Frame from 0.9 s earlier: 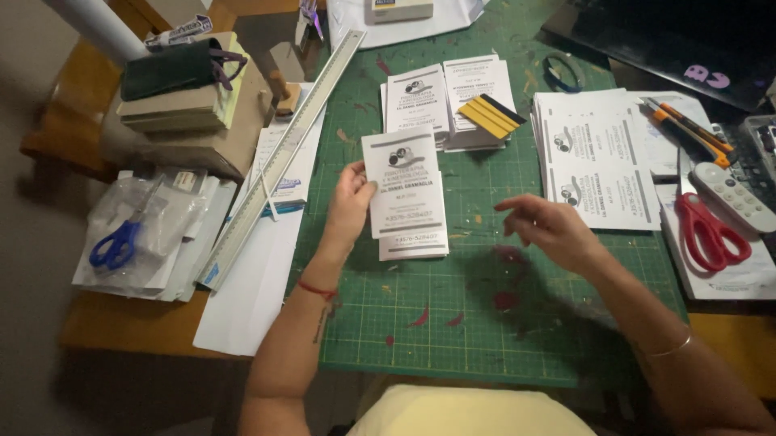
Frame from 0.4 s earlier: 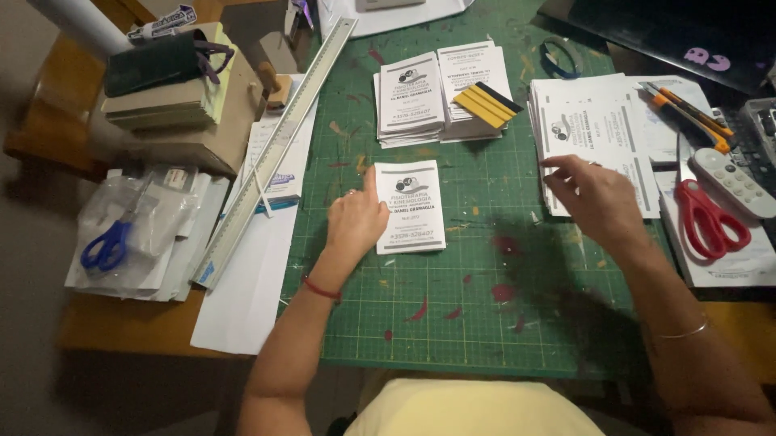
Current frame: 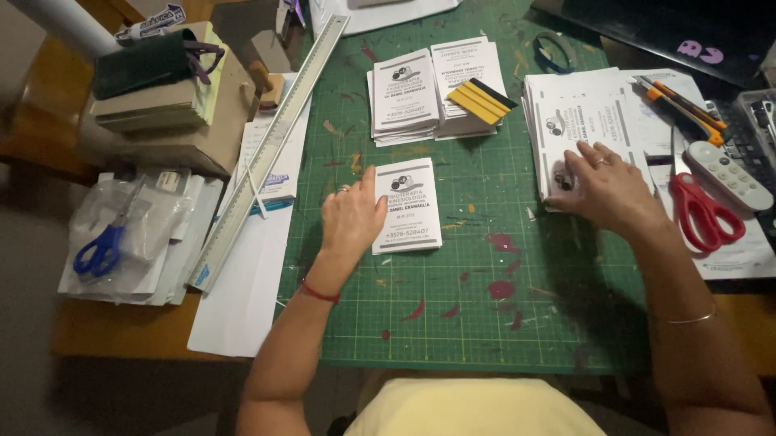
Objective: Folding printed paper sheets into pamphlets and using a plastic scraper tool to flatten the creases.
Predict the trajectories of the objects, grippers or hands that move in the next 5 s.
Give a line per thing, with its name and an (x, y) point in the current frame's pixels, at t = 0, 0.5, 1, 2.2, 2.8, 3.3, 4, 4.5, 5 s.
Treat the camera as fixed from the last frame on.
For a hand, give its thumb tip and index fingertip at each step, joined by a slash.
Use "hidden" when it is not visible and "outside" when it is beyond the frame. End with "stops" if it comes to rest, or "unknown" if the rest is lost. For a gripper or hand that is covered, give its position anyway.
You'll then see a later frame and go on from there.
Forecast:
printed paper sheet: (589, 140) (590, 140) (597, 134) (463, 215) (490, 233) (493, 227) (492, 216) (495, 213) (484, 211)
left hand: (385, 197)/(369, 167) (390, 198)/(378, 170) (395, 195)/(390, 165) (453, 240)/(457, 201) (451, 232)/(464, 217) (463, 239)/(468, 220) (458, 233)/(462, 233) (456, 227)/(463, 223) (450, 214)/(455, 223)
right hand: (549, 205)/(565, 151) (556, 203)/(558, 166) (603, 168)/(588, 148) (505, 237)/(473, 207) (499, 225)/(491, 184) (501, 221)/(497, 205) (499, 224)/(492, 201) (503, 215)/(502, 190) (498, 222)/(500, 201)

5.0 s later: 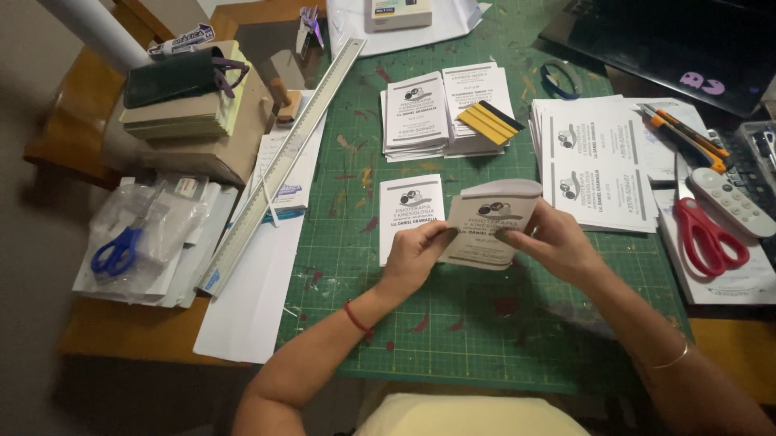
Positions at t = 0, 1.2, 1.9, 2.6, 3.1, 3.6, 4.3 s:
printed paper sheet: (491, 225) (489, 226) (488, 229) (483, 228) (481, 230) (478, 321) (459, 288)
left hand: (458, 227)/(462, 236) (453, 231)/(461, 221) (453, 232)/(458, 225) (455, 227)/(458, 224) (450, 227)/(453, 223) (479, 286)/(481, 230) (449, 257)/(458, 212)
right hand: (504, 237)/(506, 217) (505, 232)/(499, 213) (503, 231)/(496, 224) (505, 227)/(499, 225) (520, 218)/(512, 217) (490, 289)/(486, 285) (489, 268)/(483, 273)

